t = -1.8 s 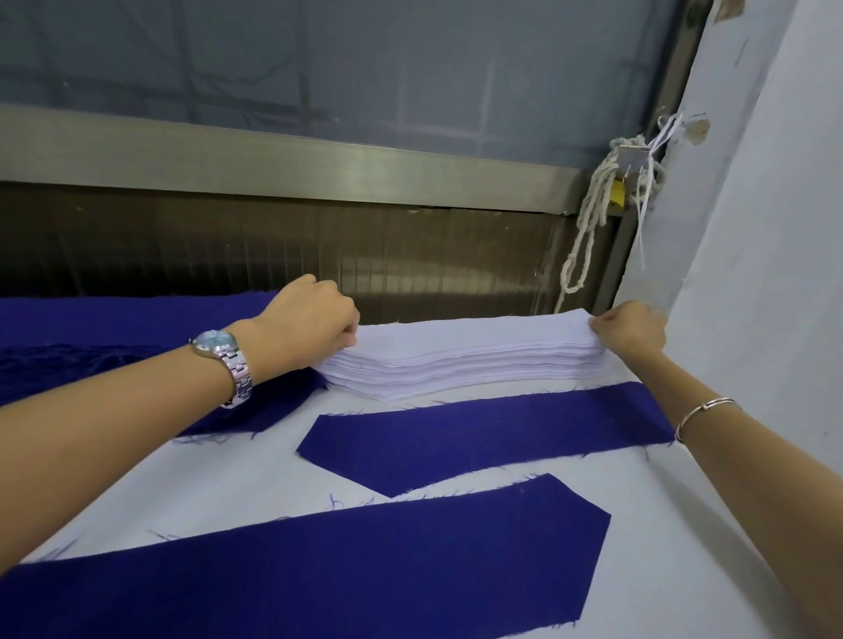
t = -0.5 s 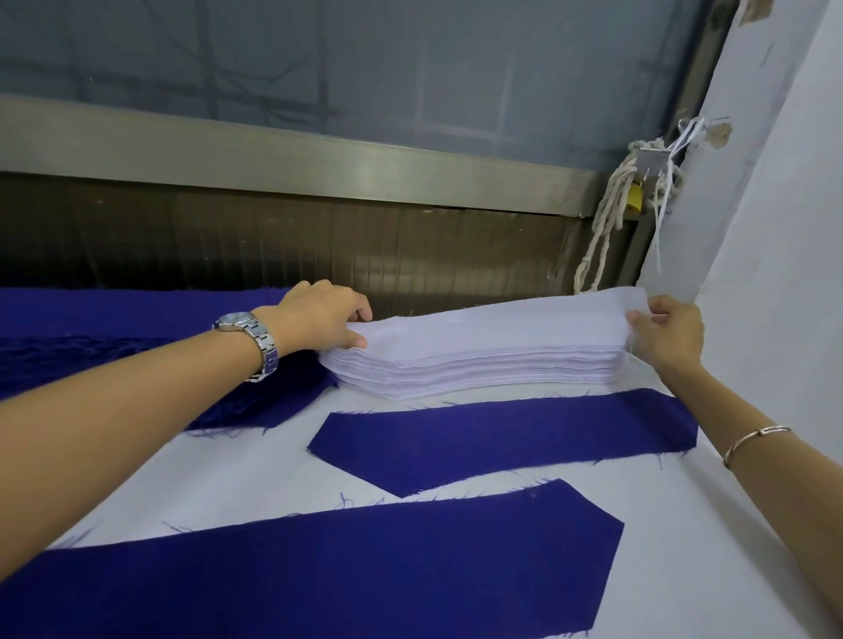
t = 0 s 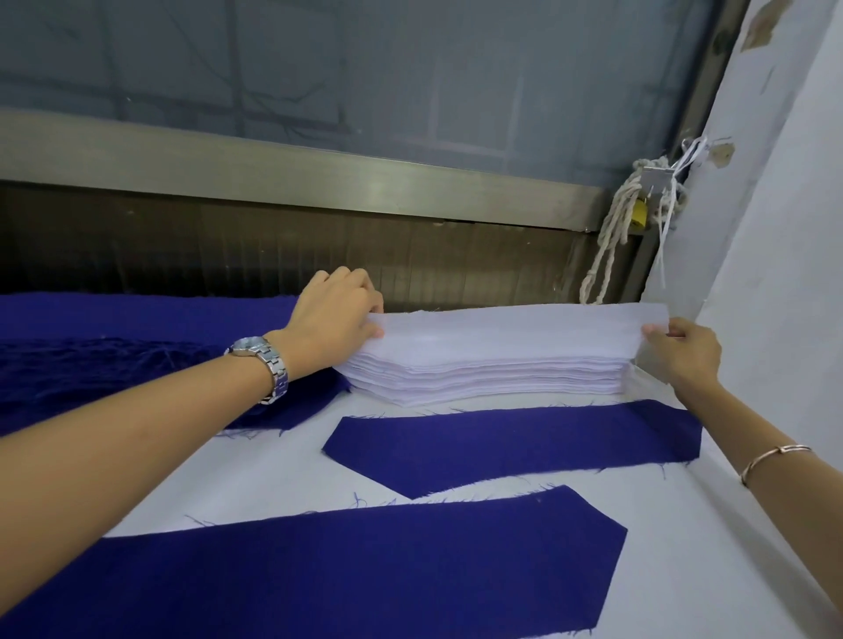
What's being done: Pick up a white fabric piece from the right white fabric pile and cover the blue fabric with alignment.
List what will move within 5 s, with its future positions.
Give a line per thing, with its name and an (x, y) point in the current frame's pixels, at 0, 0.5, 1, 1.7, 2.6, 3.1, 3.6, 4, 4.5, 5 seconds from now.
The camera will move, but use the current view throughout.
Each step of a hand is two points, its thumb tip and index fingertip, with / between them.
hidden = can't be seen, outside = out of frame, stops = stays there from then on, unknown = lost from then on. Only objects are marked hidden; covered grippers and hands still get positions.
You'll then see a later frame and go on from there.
white fabric piece: (507, 332) (470, 309) (342, 429) (319, 582) (321, 575) (336, 567) (339, 562) (340, 571) stops
left hand: (384, 319)/(380, 310) (293, 261)/(295, 272) (65, 428)/(6, 474) outside outside (1, 574)/outside outside (3, 519)/outside (314, 383)/(327, 373) (366, 330)/(373, 332)
right hand: (649, 325)/(652, 327) (632, 316)/(628, 322) (572, 420)/(592, 437) (587, 533)/(622, 513) (572, 515)/(602, 522) (574, 511)/(605, 510) (578, 508)/(594, 495) (584, 466)/(602, 468) (607, 355)/(603, 362) (621, 332)/(620, 340)

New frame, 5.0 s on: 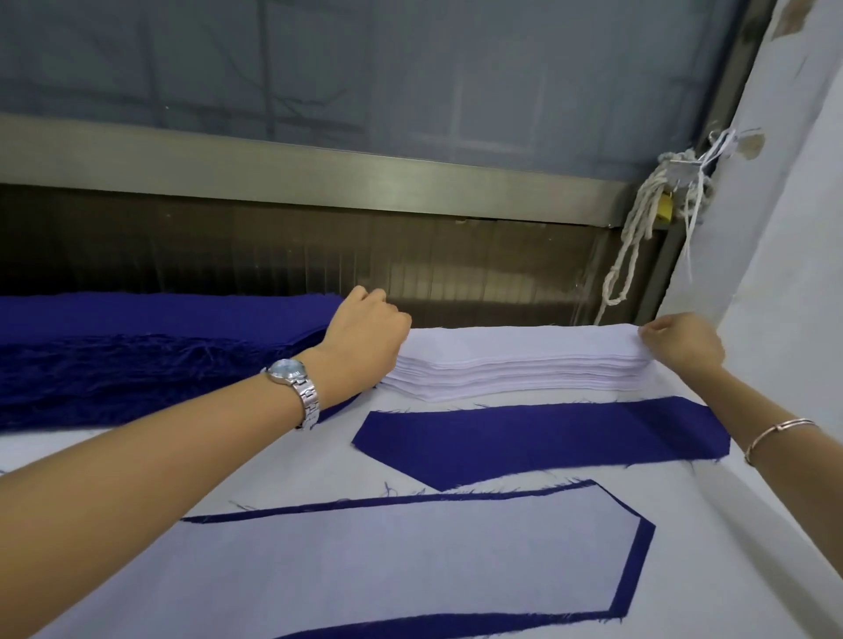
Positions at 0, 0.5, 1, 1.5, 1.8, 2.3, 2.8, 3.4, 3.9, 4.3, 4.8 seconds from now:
white fabric piece: (520, 343) (512, 342) (523, 337) (525, 336) (534, 314) (491, 336) (371, 458) (362, 552) (364, 553) (364, 553) (355, 556)
left hand: (390, 327)/(397, 329) (408, 327)/(403, 327) (408, 334)/(406, 312) (411, 329)/(411, 319) (429, 286)/(419, 287) (328, 304)/(320, 316) (117, 434)/(136, 435) (71, 541)/(76, 546) (80, 560)/(49, 545) (87, 563)/outside (32, 567)/(22, 569)
right hand: (646, 328)/(644, 337) (638, 331)/(640, 343) (651, 330)/(650, 321) (650, 331)/(649, 328) (670, 312)/(666, 314) (650, 326)/(652, 341) (584, 433)/(621, 446) (592, 517)/(620, 519) (592, 514)/(604, 515) (592, 518)/(611, 515) (595, 510)/(608, 511)

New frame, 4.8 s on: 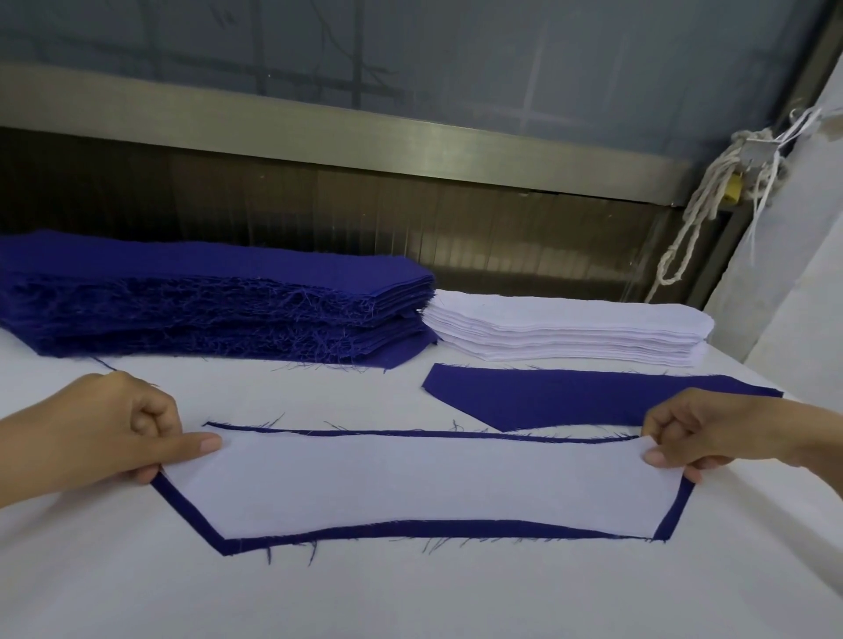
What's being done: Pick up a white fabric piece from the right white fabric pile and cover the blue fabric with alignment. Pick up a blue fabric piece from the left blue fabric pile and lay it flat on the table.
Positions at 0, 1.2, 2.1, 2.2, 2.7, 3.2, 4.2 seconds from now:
white fabric piece: (424, 480) (442, 478) stops
blue fabric piece: (224, 261) (224, 261) (244, 259) (242, 259) (241, 259) (238, 251) (365, 287)
left hand: (205, 443)/(176, 453) (155, 242)/(147, 248) (173, 251)/(171, 242) (173, 252)/(172, 242) (169, 254)/(182, 231) (154, 244)/(166, 214) (152, 253)/(159, 252)
right hand: (643, 459)/(654, 464) (502, 321)/(508, 331) (388, 260)/(402, 259) (388, 259)/(396, 258) (398, 261)/(404, 239) (405, 263)/(406, 261) (574, 263)/(570, 269)

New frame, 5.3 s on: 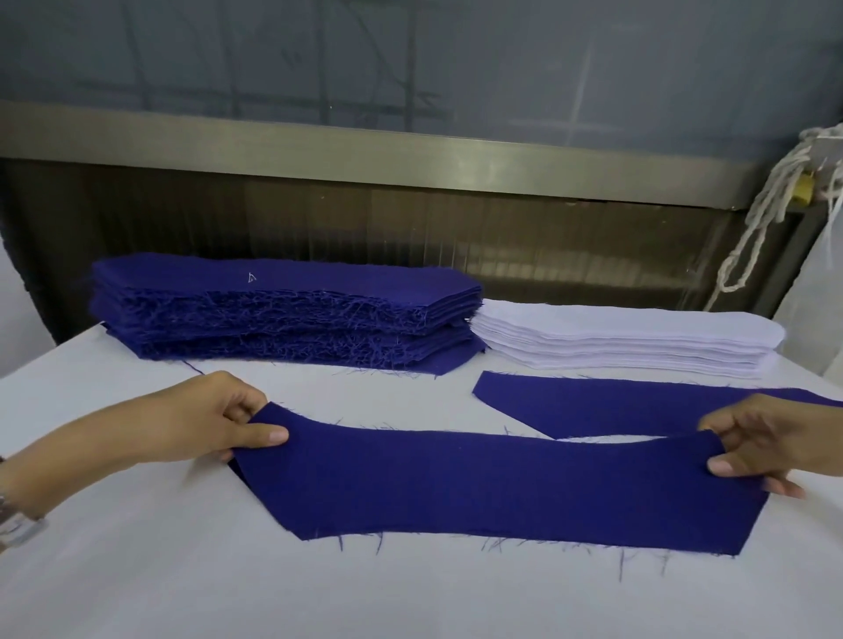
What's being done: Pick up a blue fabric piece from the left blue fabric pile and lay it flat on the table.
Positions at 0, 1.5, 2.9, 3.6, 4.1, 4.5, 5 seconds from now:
blue fabric piece: (498, 485) (492, 487) (498, 491) (494, 491) (494, 490) (496, 491) (514, 429)
left hand: (288, 429)/(265, 445) (290, 434)/(256, 447) (282, 447)/(231, 450) (280, 454)/(271, 422) (299, 454)/(246, 447) (298, 420)/(284, 421) (309, 406)/(289, 402)
right hand: (687, 457)/(672, 459) (714, 475)/(696, 470) (701, 464)/(678, 455) (729, 473)/(712, 455) (705, 475)/(709, 462) (719, 489)/(720, 485) (742, 418)/(721, 421)

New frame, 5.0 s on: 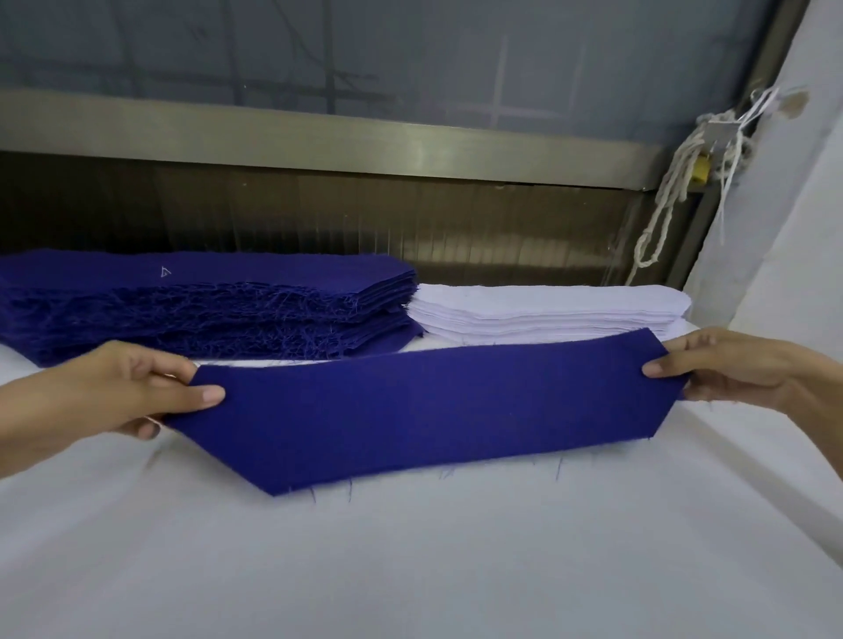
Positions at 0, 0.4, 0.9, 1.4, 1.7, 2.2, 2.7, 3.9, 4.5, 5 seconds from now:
blue fabric piece: (441, 407) (541, 355) (594, 362) (586, 373) (585, 373) (584, 372) (580, 372) (447, 360) stops
blue fabric piece with white thread: (208, 270) (208, 270) (208, 270) (208, 270) (208, 270) (208, 270) (208, 270) (240, 275) (245, 275) (247, 275)
left hand: (229, 402)/(212, 401) (355, 341)/(338, 356) (437, 342)/(423, 361) (437, 354)/(421, 374) (433, 355)/(418, 375) (431, 356)/(416, 376) (418, 353)/(391, 377) (118, 246)/(119, 247) (118, 265)/(123, 253) (120, 269)/(127, 255)
right hand: (646, 379)/(631, 384) (689, 341)/(709, 341) (726, 354)/(753, 360) (720, 365)/(739, 370) (727, 363)/(743, 378) (741, 366)/(739, 371) (736, 368)/(744, 354) (390, 252)/(395, 261) (380, 258)/(382, 259) (383, 263)/(376, 233)

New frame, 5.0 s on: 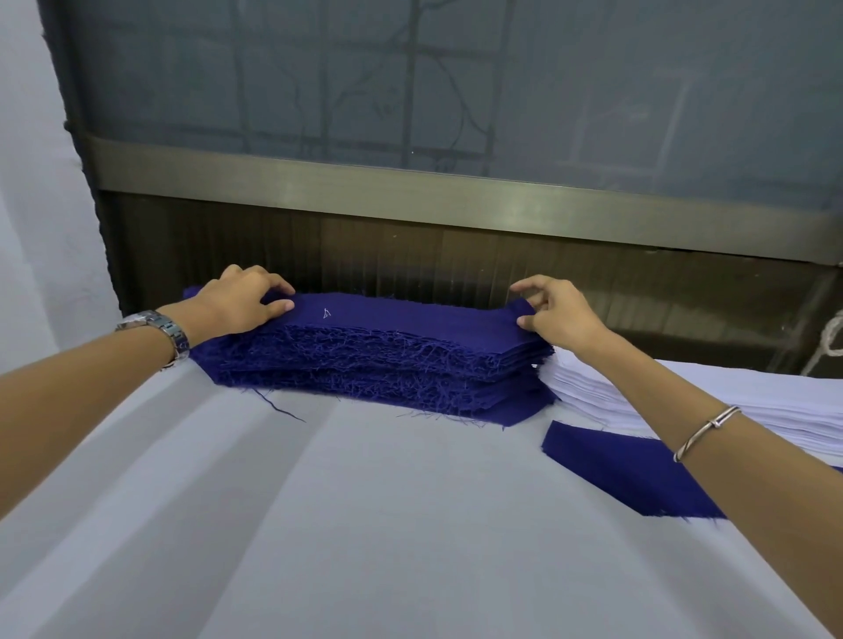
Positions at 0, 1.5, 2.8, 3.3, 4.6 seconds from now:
blue fabric piece with white thread: (375, 315) (378, 300) (561, 554) (565, 556) (532, 566)
left hand: (287, 304)/(291, 292) (274, 268)/(271, 259) (394, 485)/(354, 497) (364, 484)/(297, 490) (587, 339)/(578, 342)
right hand: (519, 321)/(513, 289) (551, 303)/(553, 301) (824, 559)/outside (834, 569)/outside outside

